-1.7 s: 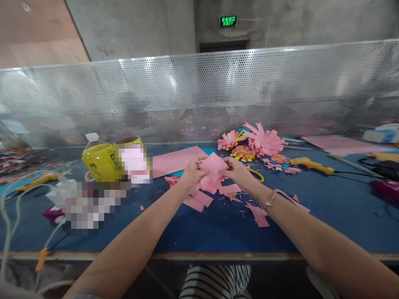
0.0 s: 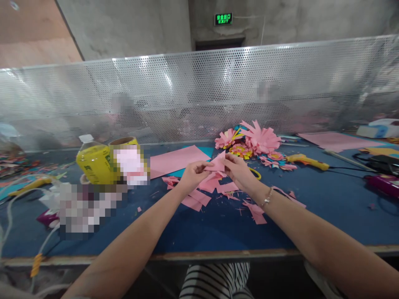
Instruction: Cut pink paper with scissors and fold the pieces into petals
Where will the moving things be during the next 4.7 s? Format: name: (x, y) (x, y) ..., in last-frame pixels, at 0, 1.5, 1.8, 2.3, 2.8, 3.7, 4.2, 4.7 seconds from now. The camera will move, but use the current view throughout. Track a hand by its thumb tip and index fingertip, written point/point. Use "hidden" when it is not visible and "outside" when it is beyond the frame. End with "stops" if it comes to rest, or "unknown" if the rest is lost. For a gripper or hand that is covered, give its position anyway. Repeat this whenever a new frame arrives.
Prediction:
pink paper piece: (218, 164) (219, 171) (219, 171) (221, 173) (218, 167) (221, 166) (221, 166) (219, 169)
left hand: (212, 173)/(213, 167) (222, 177)/(215, 175) (222, 177)/(215, 175) (222, 178)/(215, 176) (220, 175)/(215, 175) (219, 174)/(213, 171) (217, 170)/(214, 171) (217, 170)/(215, 176)
right hand: (220, 159)/(220, 159) (218, 162)/(219, 165) (218, 162)/(218, 165) (220, 162)/(218, 164) (217, 164)/(220, 170) (226, 155)/(227, 159) (227, 154)/(227, 158) (218, 164)/(223, 170)

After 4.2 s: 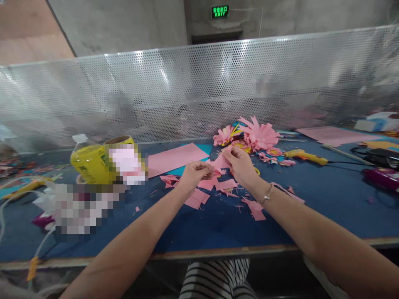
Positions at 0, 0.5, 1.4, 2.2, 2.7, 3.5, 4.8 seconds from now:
pink paper piece: (219, 164) (217, 166) (217, 169) (217, 168) (218, 165) (208, 165) (212, 167)
left hand: (215, 167)/(212, 169) (215, 167)/(214, 173) (216, 172)/(212, 175) (216, 170)/(212, 174) (215, 169)/(208, 173) (206, 160)/(200, 168) (213, 165)/(206, 170)
right hand: (225, 151)/(225, 155) (215, 161)/(221, 167) (216, 159)/(216, 161) (220, 156)/(223, 160) (224, 151)/(225, 154) (211, 166)/(212, 160) (215, 160)/(213, 161)

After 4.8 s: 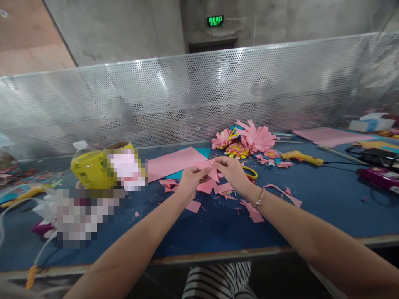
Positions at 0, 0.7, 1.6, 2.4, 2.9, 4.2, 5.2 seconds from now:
left hand: (211, 168)/(205, 173) (206, 164)/(206, 170) (202, 161)/(204, 169) (200, 161)/(203, 168) (201, 162)/(200, 163) (200, 161)/(199, 161) (204, 163)/(203, 164)
right hand: (213, 163)/(211, 165) (214, 163)/(212, 164) (214, 162)/(213, 164) (215, 162)/(213, 164) (211, 168)/(210, 155) (215, 161)/(217, 161) (209, 168)/(210, 167)

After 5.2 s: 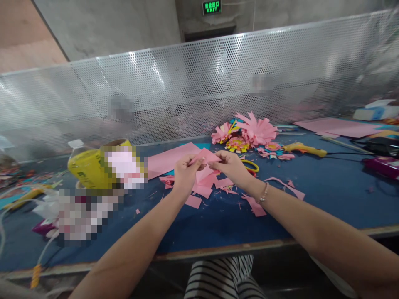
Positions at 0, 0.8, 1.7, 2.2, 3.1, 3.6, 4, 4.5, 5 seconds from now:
pink paper piece: (207, 160) (206, 162) (206, 163) (191, 154) (206, 160) (205, 161) (206, 165) stops
left hand: (204, 158)/(203, 159) (203, 159)/(202, 158) (205, 159)/(204, 161) (190, 154)/(189, 156) (198, 158)/(196, 159) (191, 154)/(194, 156) (204, 161)/(201, 162) (210, 167)/(207, 165) (209, 169)/(206, 169)
right hand: (209, 163)/(210, 162) (210, 163)/(215, 169) (211, 162)/(214, 165) (220, 154)/(220, 158) (214, 160)/(218, 162) (213, 161)/(217, 164) (211, 167)/(212, 166) stops

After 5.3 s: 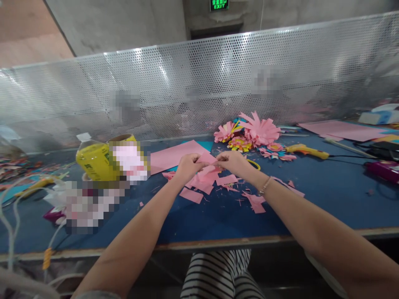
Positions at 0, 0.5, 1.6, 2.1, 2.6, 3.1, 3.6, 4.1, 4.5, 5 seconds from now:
left hand: (210, 164)/(201, 167) (209, 165)/(198, 169) (206, 157)/(200, 162) (207, 159)/(203, 163) (200, 154)/(200, 158) (198, 155)/(198, 159) (197, 153)/(198, 161) (211, 161)/(208, 160) (213, 158)/(215, 159) (204, 158)/(205, 154)

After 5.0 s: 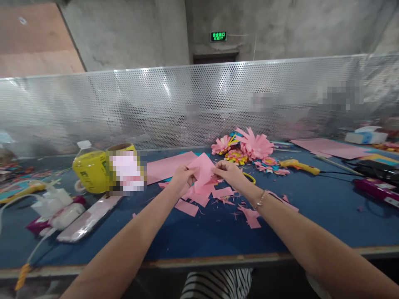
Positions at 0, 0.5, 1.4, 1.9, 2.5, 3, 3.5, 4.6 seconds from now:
pink paper piece: (203, 169) (202, 170) (195, 169) stops
scissors with red and yellow handles: (247, 177) (247, 177) (232, 179) (226, 174) (223, 177) stops
right hand: (211, 169)/(216, 171) (212, 172)/(214, 170) (234, 179)/(237, 180) (219, 173)/(217, 174) (219, 179)/(215, 179) (219, 181)/(215, 179) (218, 182)/(219, 184) (217, 179)/(219, 184)

